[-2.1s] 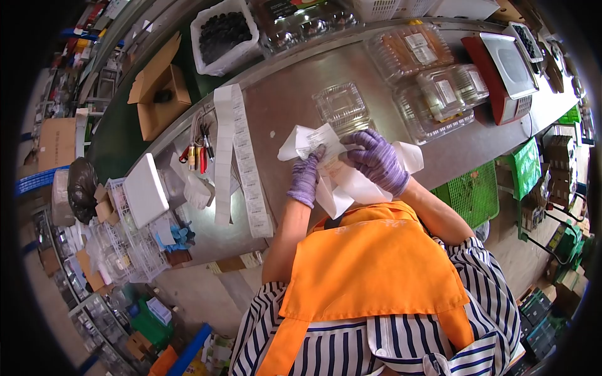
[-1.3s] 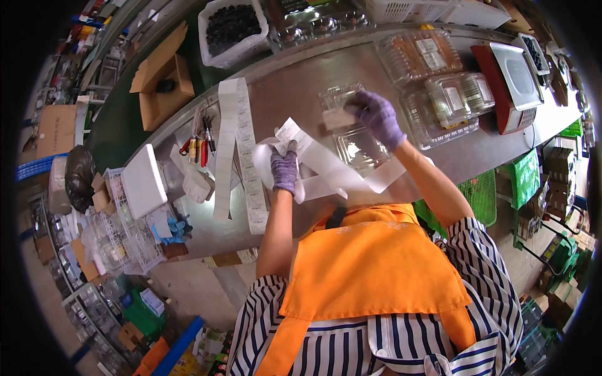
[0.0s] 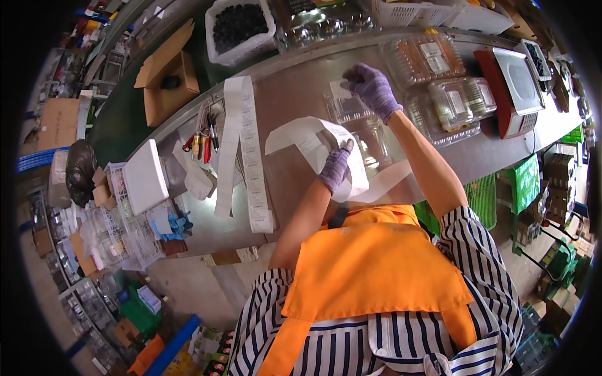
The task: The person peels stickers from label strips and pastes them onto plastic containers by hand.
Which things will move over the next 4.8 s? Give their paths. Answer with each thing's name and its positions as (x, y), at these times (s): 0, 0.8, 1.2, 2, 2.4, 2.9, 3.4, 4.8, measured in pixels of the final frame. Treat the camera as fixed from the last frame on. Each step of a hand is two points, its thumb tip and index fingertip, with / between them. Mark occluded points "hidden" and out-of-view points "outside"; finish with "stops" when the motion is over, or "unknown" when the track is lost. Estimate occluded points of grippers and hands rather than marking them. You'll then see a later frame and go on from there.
long white label backing strip: (350, 174) (346, 173) (347, 175) (333, 188) (352, 188) (350, 191) (355, 191) (368, 181)
small clear clamshell container: (357, 126) (357, 126) (357, 126) (357, 126) (357, 126) (361, 129) (361, 130) (464, 102)
white printed sticker: (342, 89) (353, 99) (356, 101) (356, 101) (356, 101) (357, 101) (350, 103) (487, 95)
white printed sticker: hidden hidden (341, 152) (370, 151) (369, 150) (367, 148) (366, 144) (457, 102)
left hand: (347, 148)/(349, 141) (325, 134)/(329, 134) (330, 138)/(327, 141) (299, 150)/(296, 139) (344, 162)/(339, 155) (339, 159)/(338, 156) (350, 159)/(347, 159) (357, 152)/(355, 145)
right hand: (345, 85)/(345, 77) (353, 111)/(358, 90) (358, 159)/(349, 134) (377, 148)/(379, 143) (371, 150)/(380, 133) (387, 139)/(389, 135) (383, 139)/(388, 131) (442, 130)/(427, 129)

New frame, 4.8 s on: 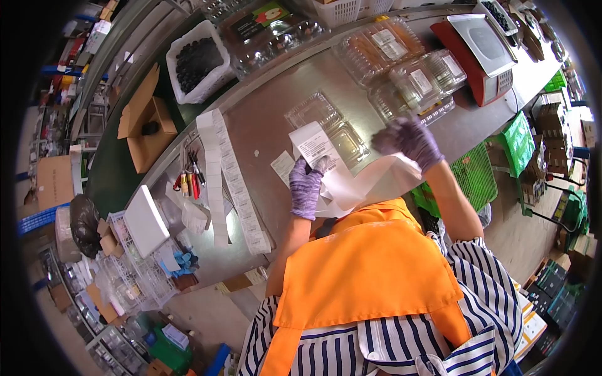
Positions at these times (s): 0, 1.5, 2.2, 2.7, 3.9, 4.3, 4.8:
long white label backing strip: (342, 186) (314, 214) (322, 202) (322, 202) (325, 190) (333, 190) (345, 192)
white printed sticker: (315, 147) (340, 148) stops
white printed sticker: hidden hidden hidden hidden (294, 160) (303, 115) (312, 112)
left hand: (325, 160)/(322, 154) (270, 186)/(267, 180) (300, 179)/(302, 183) (290, 174)/(295, 181) (289, 167)/(289, 175) (316, 179)/(309, 170) (327, 178)/(324, 170)
right hand: (409, 115)/(394, 118) (344, 151)/(346, 134) (311, 180)/(311, 170) (319, 187)/(320, 180) (318, 148)/(316, 142) (315, 112)/(317, 93) (362, 136)/(362, 133)

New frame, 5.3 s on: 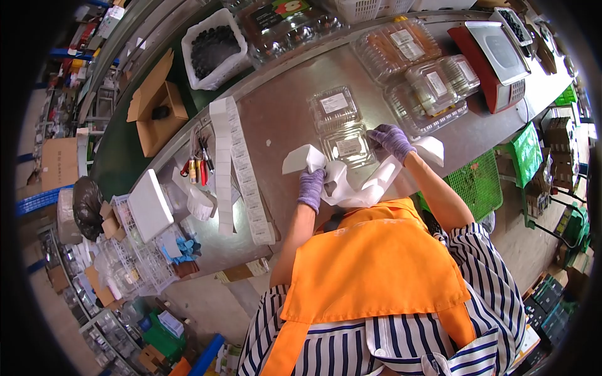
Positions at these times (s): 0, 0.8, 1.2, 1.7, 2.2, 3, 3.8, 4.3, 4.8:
long white label backing strip: (348, 191) (357, 188) (352, 195) (340, 187) (332, 180) (339, 176) (330, 190) (325, 194) (342, 196)
small clear clamshell container: (340, 129) (450, 63) (449, 78) (444, 82) stops
white printed sticker: (349, 147) (437, 70) (442, 81) stops
white printed sticker: (333, 102) (468, 41) (468, 67) stops
white printed sticker: hidden hidden hidden hidden hidden (333, 147) (341, 142) stops
left hand: (322, 168)/(322, 165) (314, 166)/(314, 166) (319, 150)/(322, 155) (333, 168)/(333, 163) (318, 156)/(318, 154) (282, 166)/(275, 161) (284, 182)/(283, 178) (307, 174)/(307, 170) (327, 179)/(327, 172)
right hand: (369, 131)/(370, 138) (446, 87)/(439, 82) (461, 97)/(443, 92) (343, 113)/(346, 96) (335, 155)/(330, 111) (347, 148)/(345, 144) (332, 152)/(332, 144) (312, 161)/(314, 158) (333, 169)/(332, 161)

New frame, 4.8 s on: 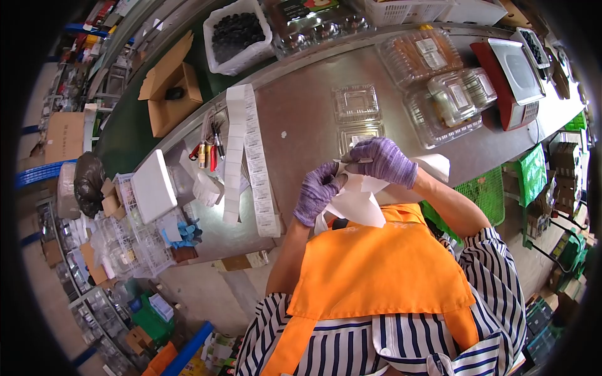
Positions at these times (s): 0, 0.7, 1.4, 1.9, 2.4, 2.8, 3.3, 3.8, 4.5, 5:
long white label backing strip: (357, 196) (358, 174) (365, 194) (368, 190) (374, 170) (368, 166) (366, 165) (381, 169) (442, 119) (442, 136)
small clear clamshell container: (358, 122) (358, 122) (358, 122) (358, 122) (361, 122) (358, 125) (352, 127) (481, 85) (471, 92) (486, 92)
white printed sticker: (361, 139) (361, 139) (361, 139) (361, 139) (364, 141) (360, 144) (353, 144) (466, 90) (459, 96) (477, 106)
white printed sticker: hidden hidden hidden (353, 99) (360, 98) (355, 100) (353, 105) (497, 73) (489, 85) (496, 74)
left hand: (344, 176)/(344, 170) (338, 162)/(337, 161) (344, 176)/(332, 174) (344, 170)/(338, 165) (343, 161)/(337, 158) (336, 160)/(332, 162) (332, 162)/(328, 162) (335, 157)/(332, 156) (430, 83)/(427, 76) (435, 107)/(432, 104)
right hand: (352, 168)/(351, 159) (345, 141)/(344, 137) (357, 95)/(356, 88) (356, 115)/(354, 103) (391, 142)/(389, 137) (390, 136)/(387, 140) (374, 150)/(373, 152) (474, 108)/(463, 101) (482, 120)/(473, 120) (484, 122)/(483, 113)

